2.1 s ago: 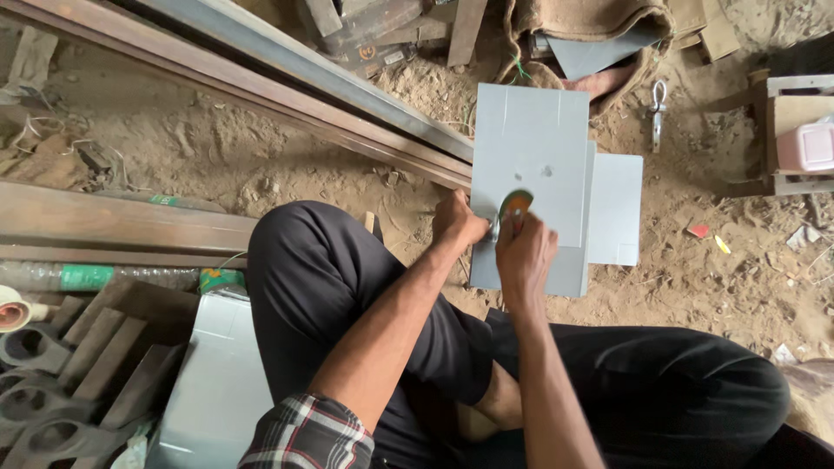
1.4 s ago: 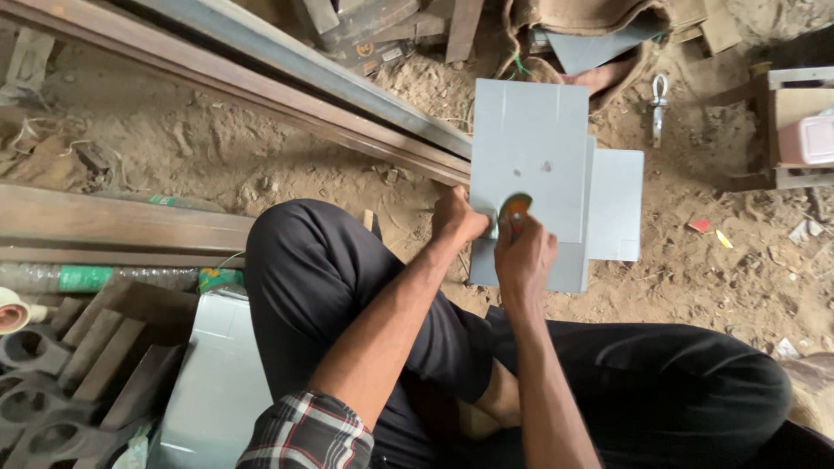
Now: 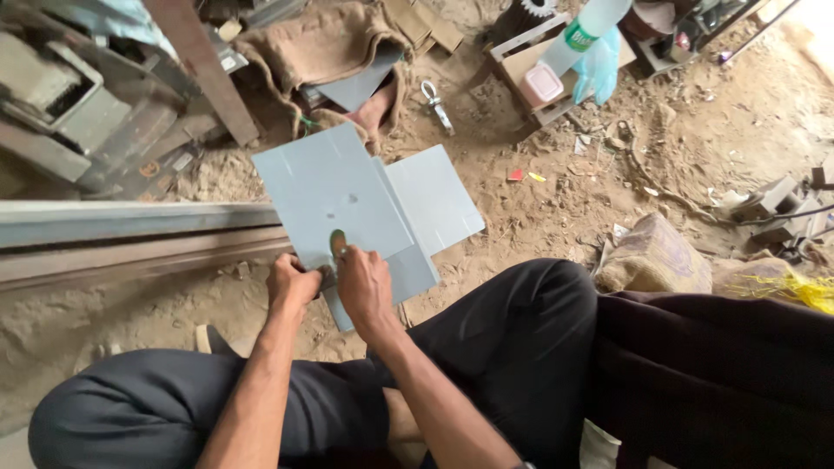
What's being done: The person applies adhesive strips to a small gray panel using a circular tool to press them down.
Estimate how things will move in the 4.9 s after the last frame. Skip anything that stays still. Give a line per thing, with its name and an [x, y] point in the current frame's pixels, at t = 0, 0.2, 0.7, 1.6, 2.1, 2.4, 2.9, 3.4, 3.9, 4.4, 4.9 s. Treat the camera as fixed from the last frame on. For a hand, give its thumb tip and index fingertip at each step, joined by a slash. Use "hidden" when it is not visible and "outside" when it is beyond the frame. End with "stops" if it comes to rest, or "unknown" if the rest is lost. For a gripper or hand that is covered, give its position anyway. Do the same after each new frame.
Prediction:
green and orange cutting disc piece: [339, 246] [349, 237] [425, 244] [355, 258] [320, 245] [301, 230] [296, 229] [304, 239] [331, 234] [354, 242] [321, 242]
gray metal sheet with dark smudges: [334, 202] [331, 206] [354, 208] [378, 229] [381, 234] [385, 232] [380, 227] [374, 229] [378, 233] [381, 236] [384, 231]
small square metal template: [327, 276] [329, 270] [324, 265] [311, 258] [310, 251] stops
left hand: [328, 269]/[309, 270] [326, 271]/[305, 270] [328, 260]/[312, 248] [314, 257]/[300, 253] [315, 254]/[306, 249] [319, 252]/[305, 253] [309, 250]/[305, 250] [312, 252]/[305, 245] [314, 253]/[302, 251] stops
right hand: [345, 260]/[344, 263] [350, 250]/[349, 249] [411, 251]/[412, 250] [356, 269]/[365, 265] [322, 260]/[330, 258] [310, 242]/[313, 238] [303, 238]/[307, 236] [311, 249]/[308, 241] [332, 247]/[336, 245] [349, 254]/[356, 254] [323, 256]/[330, 252]

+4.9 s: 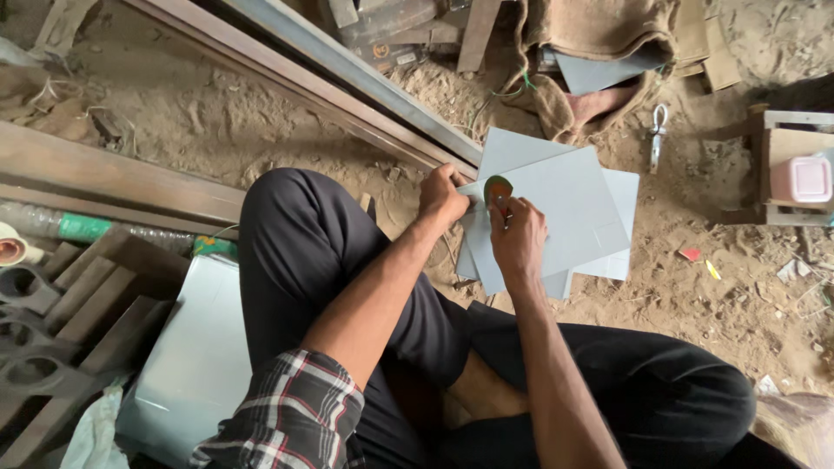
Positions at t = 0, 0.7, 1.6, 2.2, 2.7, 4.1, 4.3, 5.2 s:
green and orange cutting disc piece: [499, 195] [487, 166] [492, 161] [488, 169] [615, 201] [622, 240] stops
gray metal sheet with dark smudges: [547, 219] [548, 218] [550, 212] [545, 212] [530, 213] [539, 199] stops
small square metal template: [470, 193] [472, 191] [475, 186] [472, 187] [460, 162] [462, 207] [462, 207] [467, 217]
left hand: [473, 199]/[461, 189] [469, 193]/[463, 185] [470, 184]/[464, 177] [472, 194]/[461, 180] [462, 167]/[453, 162] [451, 210]/[453, 196] [450, 207]/[457, 196] [459, 213]/[450, 205]
right hand: [494, 208]/[500, 208] [486, 183]/[488, 180] [491, 177]/[494, 172] [486, 180]/[489, 177] [605, 209]/[609, 211] [610, 245]/[613, 242] stops

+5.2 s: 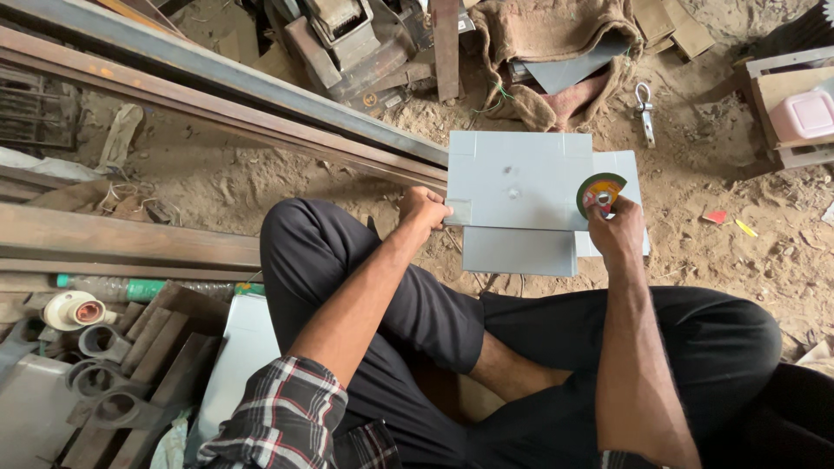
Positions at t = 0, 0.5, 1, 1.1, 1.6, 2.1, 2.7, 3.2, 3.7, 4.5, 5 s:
green and orange cutting disc piece: [601, 195] [600, 194] [599, 194] [599, 194] [599, 195] [598, 194] [598, 193] [597, 193] [598, 193] [601, 191] [618, 182]
left hand: [451, 209]/[441, 204] [448, 209]/[443, 206] [447, 210]/[443, 207] [448, 210]/[443, 207] [451, 208]/[444, 209] [448, 207]/[443, 207] [447, 206]/[441, 208] [450, 208]/[441, 207] [451, 206]/[442, 206] [458, 204]/[442, 201] [466, 221]/[454, 212]
right hand: [590, 204]/[595, 202] [589, 204]/[596, 202] [588, 200]/[593, 201] [588, 201]/[593, 201] [587, 200]/[595, 202] [587, 199]/[594, 201] [588, 201]/[595, 200] [586, 198]/[592, 199] [587, 201]/[593, 198] [589, 200]/[595, 202] [604, 188]/[613, 192]

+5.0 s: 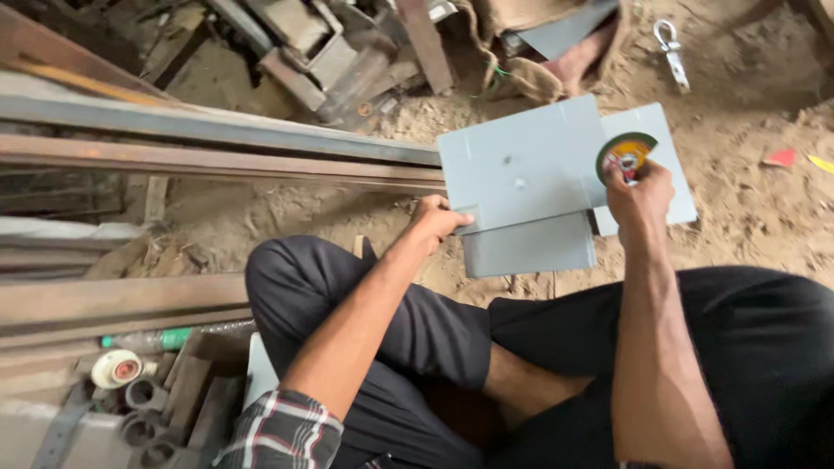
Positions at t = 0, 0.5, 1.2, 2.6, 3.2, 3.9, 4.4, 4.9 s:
green and orange cutting disc piece: [625, 159] [537, 181] hidden [482, 195] [481, 188] [478, 192] [480, 184] [481, 176]
gray metal sheet with dark smudges: [524, 165] [495, 163] [507, 169] [515, 158] stops
small square metal template: [467, 219] [448, 224] [463, 220] [473, 209] stops
right hand: [611, 168]/[623, 170] [558, 198]/[542, 183] [490, 235]/[481, 218] [474, 203]/[488, 217] [474, 194]/[487, 204] [468, 200]/[479, 211] [474, 193]/[489, 197] [474, 185]/[489, 198]

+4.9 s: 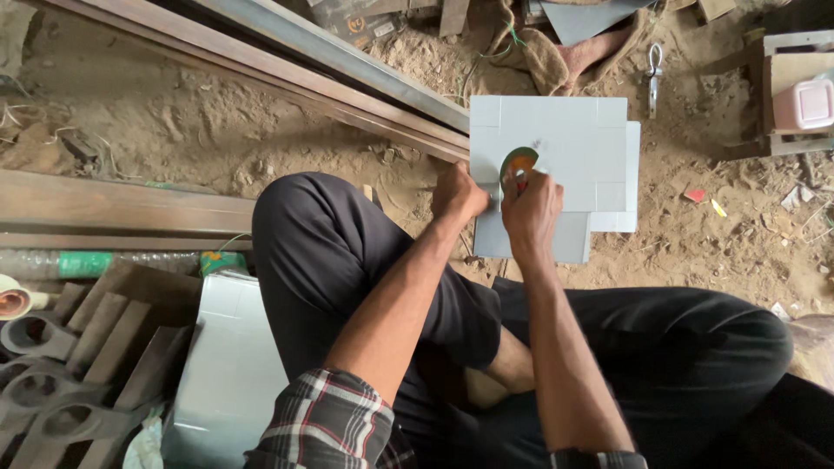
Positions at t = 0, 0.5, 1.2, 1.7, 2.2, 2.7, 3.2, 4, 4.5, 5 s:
green and orange cutting disc piece: [519, 169] [520, 177] [516, 199] [516, 191] [515, 182] [513, 174] [655, 229] [629, 206] [539, 183] [497, 172]
gray metal sheet with dark smudges: [547, 154] [549, 153] [546, 153] [547, 151] [546, 151] [544, 149] [544, 155] [536, 222] [538, 215] [538, 210]
small square metal template: [489, 194] [489, 194] [488, 194] [489, 193] [489, 193] [487, 192] [482, 183] [463, 183] [473, 183] [472, 172]
left hand: [477, 197]/[470, 181] [482, 198]/[470, 177] [480, 192]/[468, 173] [480, 191]/[470, 175] [479, 194]/[467, 176] [480, 194]/[470, 175] [487, 177]/[474, 164] [459, 184]/[454, 175] [472, 183]/[464, 171] [465, 176]/[457, 164]
right hand: [509, 176]/[517, 194] [510, 184]/[520, 200] [505, 205]/[512, 212] [506, 199]/[514, 204] [505, 188]/[513, 194] [508, 186]/[511, 193] [640, 220]/[635, 225] [614, 218]/[616, 210] [530, 199]/[533, 198] [495, 189]/[502, 191]

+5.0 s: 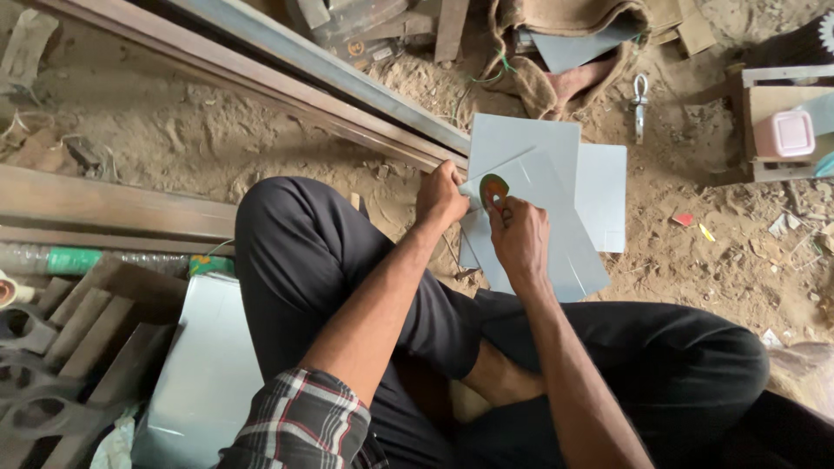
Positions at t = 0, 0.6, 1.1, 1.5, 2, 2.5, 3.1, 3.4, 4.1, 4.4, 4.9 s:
green and orange cutting disc piece: [494, 194] [474, 173] [471, 171] [478, 186] [479, 182] [479, 176] [579, 216] [614, 244] [610, 254] [548, 238] [548, 238]
gray metal sheet with dark smudges: [534, 232] [536, 227] [534, 226] [534, 226] [533, 228] [535, 228] [521, 225] [506, 214] [481, 157] [485, 151] [512, 116]
small square metal template: [470, 193] [469, 193] [468, 192] [469, 191] [468, 194] [467, 195] [462, 189] [429, 172] [397, 142] [388, 152] [386, 144]
left hand: [463, 197]/[457, 184] [464, 195]/[458, 184] [459, 197]/[457, 184] [460, 196]/[456, 185] [460, 195]/[456, 184] [465, 198]/[457, 188] [459, 191]/[454, 179] [436, 172]/[423, 170] [404, 141]/[405, 141] [392, 148]/[390, 148] [413, 147]/[418, 144]
right hand: [492, 210]/[498, 212] [483, 194]/[484, 188] [482, 189]/[480, 182] [487, 204]/[487, 190] [483, 196]/[485, 192] [483, 189]/[483, 183] [562, 218]/[561, 225] [583, 238]/[588, 234] [600, 248]/[622, 240] [568, 235]/[587, 234] [554, 203]/[567, 190]

